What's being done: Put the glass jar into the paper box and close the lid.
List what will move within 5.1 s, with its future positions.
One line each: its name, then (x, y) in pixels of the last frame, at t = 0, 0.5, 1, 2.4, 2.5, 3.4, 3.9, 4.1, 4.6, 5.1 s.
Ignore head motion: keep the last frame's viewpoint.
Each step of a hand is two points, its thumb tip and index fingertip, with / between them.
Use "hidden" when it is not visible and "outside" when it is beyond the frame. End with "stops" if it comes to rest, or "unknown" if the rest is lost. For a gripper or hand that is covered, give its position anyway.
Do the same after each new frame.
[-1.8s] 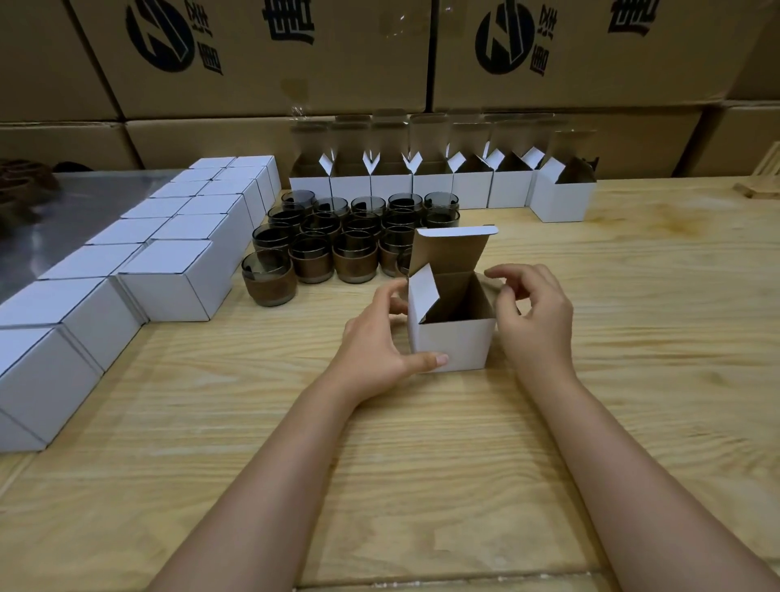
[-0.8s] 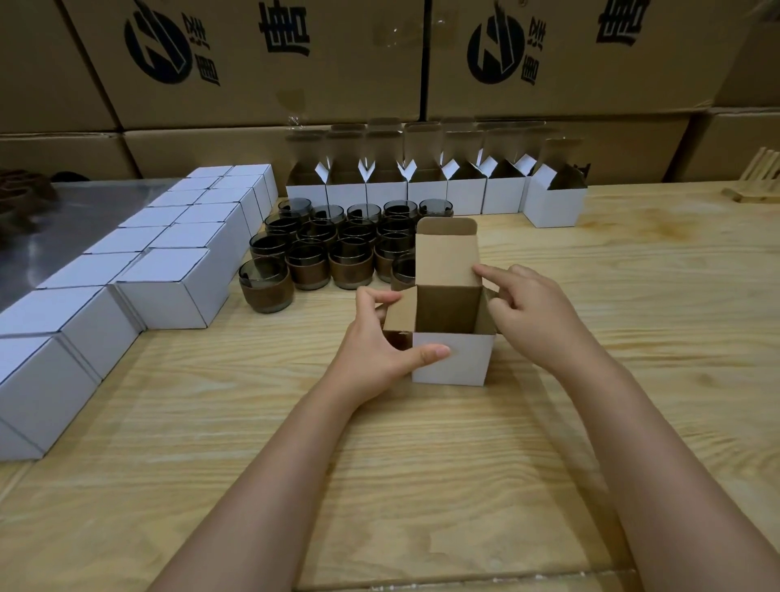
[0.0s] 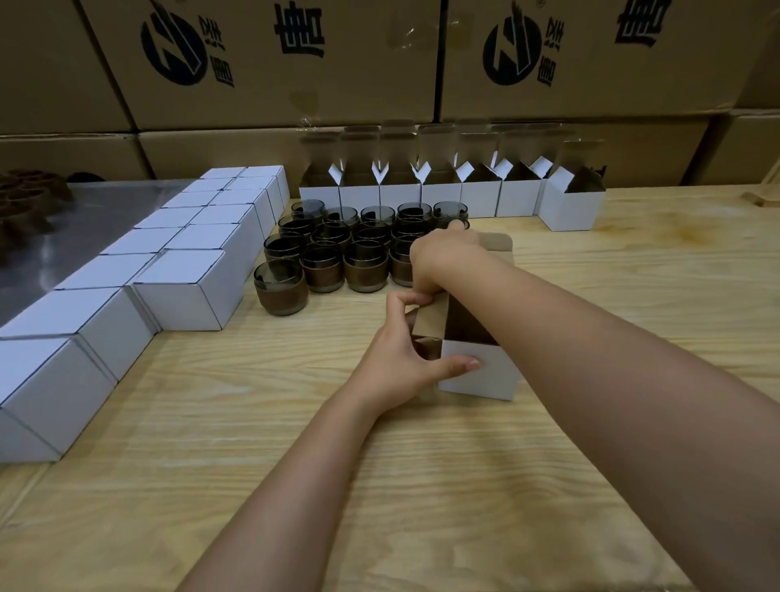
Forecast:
white paper box: (478, 358) (479, 355) (481, 344) (470, 337) (471, 338) (468, 336) (461, 329) (461, 328) (459, 328) (399, 314)
glass jar with brown sleeve: (404, 286) (395, 289) (412, 243) (465, 313) (465, 313) hidden hidden hidden hidden hidden
left hand: (483, 362)/(435, 298) (482, 361)/(431, 300) (478, 353)/(427, 295) (460, 348)/(412, 295) (462, 349)/(413, 292) (467, 340)/(451, 286) (459, 335)/(413, 301) (462, 338)/(414, 300) (447, 317)/(450, 310) (431, 333)/(402, 327)
right hand: (421, 281)/(425, 256) (402, 283)/(417, 272) (420, 236)/(386, 203) (457, 238)/(431, 221) (534, 202)/(514, 173) (489, 291)/(483, 274) (477, 306)/(482, 285) (476, 313)/(484, 294) (479, 311)/(479, 312) (478, 290)/(462, 267)

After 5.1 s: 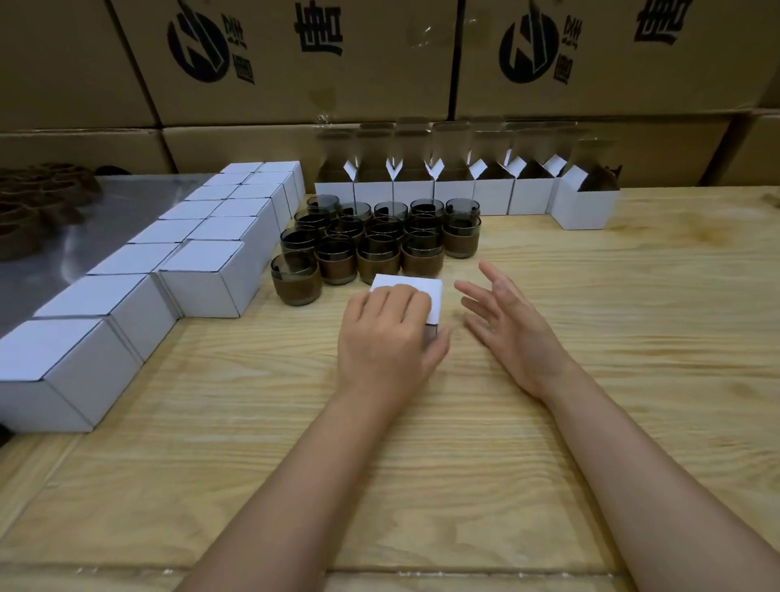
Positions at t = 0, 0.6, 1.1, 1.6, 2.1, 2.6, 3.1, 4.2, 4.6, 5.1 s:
white paper box: (409, 305) (196, 306) (182, 312) stops
white paper box: (585, 200) (585, 200) (585, 200) (585, 200) (575, 194) (585, 192) (483, 251) (461, 308) (450, 314) (451, 326)
left hand: (440, 324)/(413, 317) (201, 315)/(191, 318) (244, 304)/(215, 273) (430, 321)/(422, 302) (436, 322)/(429, 305) (434, 323)/(428, 308) (434, 290)/(422, 287) (442, 294)/(429, 259) (414, 276)/(425, 267) (405, 304)/(425, 272)
right hand: (488, 284)/(472, 262) (485, 295)/(460, 281) (484, 292)/(459, 283) (456, 301)/(445, 292) (575, 210)/(573, 214) (591, 194)/(602, 196) (476, 280)/(489, 279) (523, 287)/(502, 260) (503, 294)/(488, 285) (500, 301)/(485, 280)

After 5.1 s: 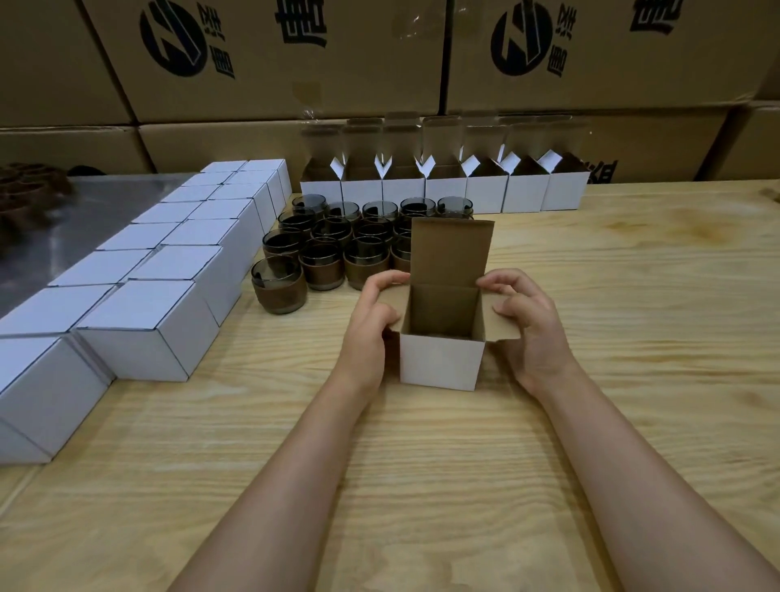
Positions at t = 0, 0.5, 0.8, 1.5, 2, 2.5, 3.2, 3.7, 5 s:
white paper box: (442, 341) (449, 343) (455, 345) (460, 345) (463, 344) (469, 349) (469, 345) (466, 341) (460, 328)
glass jar with brown sleeve: (279, 286) (279, 286) (279, 286) (284, 300) (327, 272) (471, 292) (453, 313) (464, 316) hidden
left hand: (393, 313)/(414, 278) (431, 317)/(423, 278) (463, 350)/(428, 276) unknown
right hand: (495, 308)/(479, 286) (503, 303)/(463, 270) (513, 274)/(484, 258) (274, 294)/(289, 296) (314, 259)/(321, 246) (461, 279)/(452, 250) (451, 329)/(433, 273) (492, 287)/(482, 270) (461, 311)/(468, 295)

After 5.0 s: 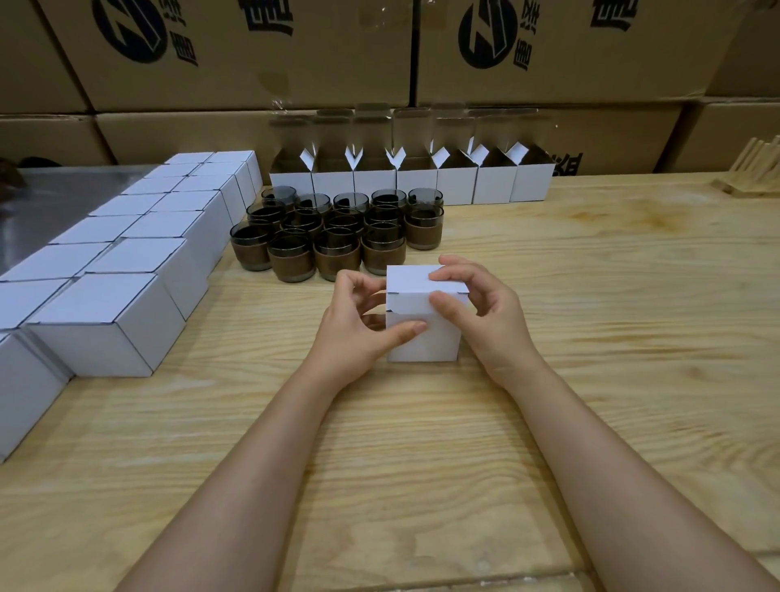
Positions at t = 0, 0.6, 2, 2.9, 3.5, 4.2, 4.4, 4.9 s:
white paper box: (425, 314) (424, 312) (422, 311) (84, 386) (65, 384) stops
left hand: (420, 325)/(376, 290) (422, 323)/(379, 297) (400, 301)/(382, 251) (77, 383)/(55, 384) (116, 339)/(58, 329) (355, 318)/(354, 312) (358, 316)/(356, 310) (361, 322)/(359, 316)
right hand: (428, 297)/(433, 281) (428, 291)/(430, 279) (447, 300)/(432, 265) (454, 286)/(431, 272) (453, 284)/(430, 273) (437, 289)/(423, 284) (449, 221)/(430, 233) (417, 171)/(419, 173)

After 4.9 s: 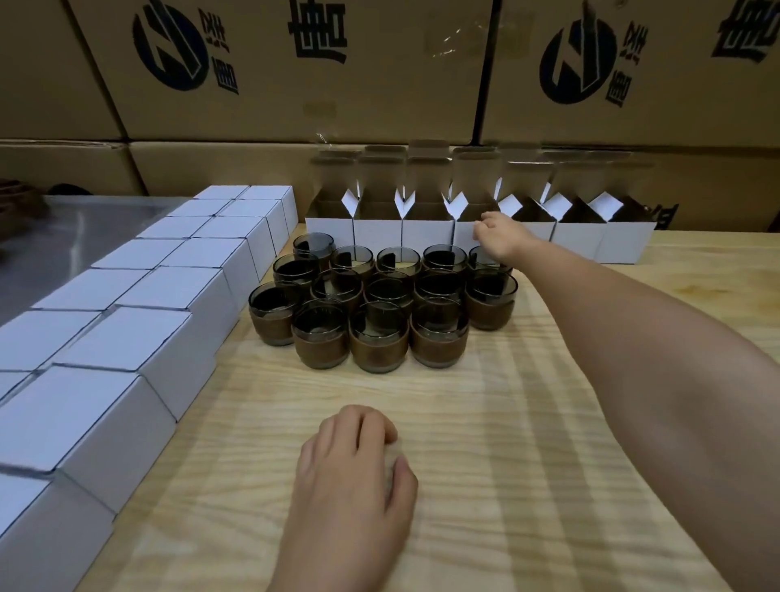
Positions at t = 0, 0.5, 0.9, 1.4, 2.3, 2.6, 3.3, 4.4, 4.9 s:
white paper box: (477, 226) (496, 165) (503, 366) (463, 466) (477, 500) (476, 497) (471, 481) (472, 489) (475, 490)
glass jar with brown sleeve: (379, 338) (379, 338) (379, 338) (379, 338) (379, 338) (379, 338) (379, 338) (374, 313) (480, 407)
left hand: (408, 457)/(403, 441) (406, 452)/(401, 434) (481, 524)/(387, 364) (469, 509)/(383, 354) (470, 547)/(461, 398) (453, 532)/(396, 423) (455, 529)/(401, 418) (458, 521)/(401, 412) (458, 523)/(401, 411)
right hand: (480, 224)/(480, 224) (509, 166)/(507, 167) (526, 382)/(525, 370) (498, 472)/(481, 447) (549, 448)/(529, 440) (536, 417)/(520, 394) (479, 357)/(483, 356) (352, 306)/(376, 259) (457, 381)/(452, 346)

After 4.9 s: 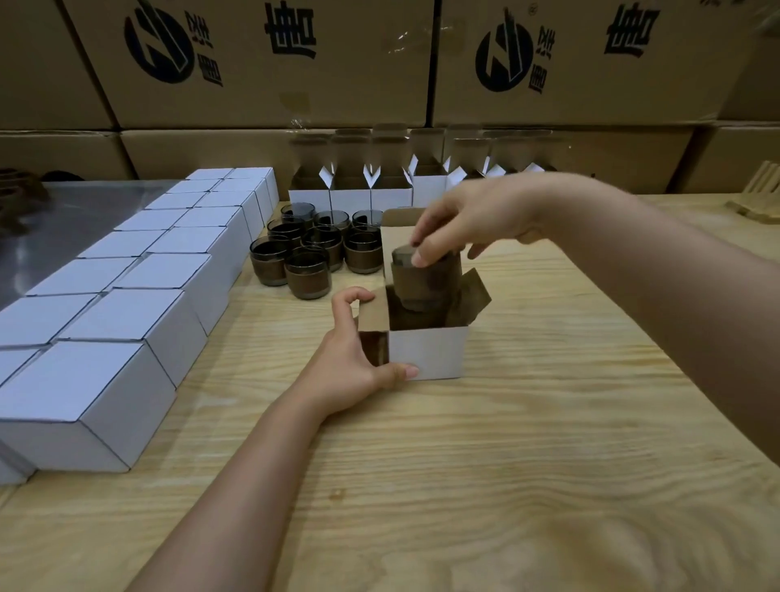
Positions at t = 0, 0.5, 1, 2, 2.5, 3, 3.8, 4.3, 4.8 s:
white paper box: (427, 338) (425, 336) (424, 334) (423, 331) (423, 329) (422, 329) (413, 324) (347, 272) (177, 199)
glass jar with brown sleeve: (425, 280) (418, 308) (421, 308) (421, 308) hidden hidden hidden hidden hidden
left hand: (418, 369)/(376, 296) (416, 369)/(375, 297) (414, 369)/(374, 298) (416, 366)/(404, 295) (419, 366)/(385, 290) (415, 363)/(378, 299) (439, 345)/(395, 298) (387, 298)/(312, 240) (204, 206)/(119, 147)
right hand: (409, 260)/(408, 250) (406, 324)/(406, 278) (411, 250)/(401, 234) (439, 293)/(447, 250) (433, 310)/(438, 291) (431, 321)/(435, 304) (459, 289)/(423, 277) (463, 289)/(429, 273) (462, 295)/(432, 279)

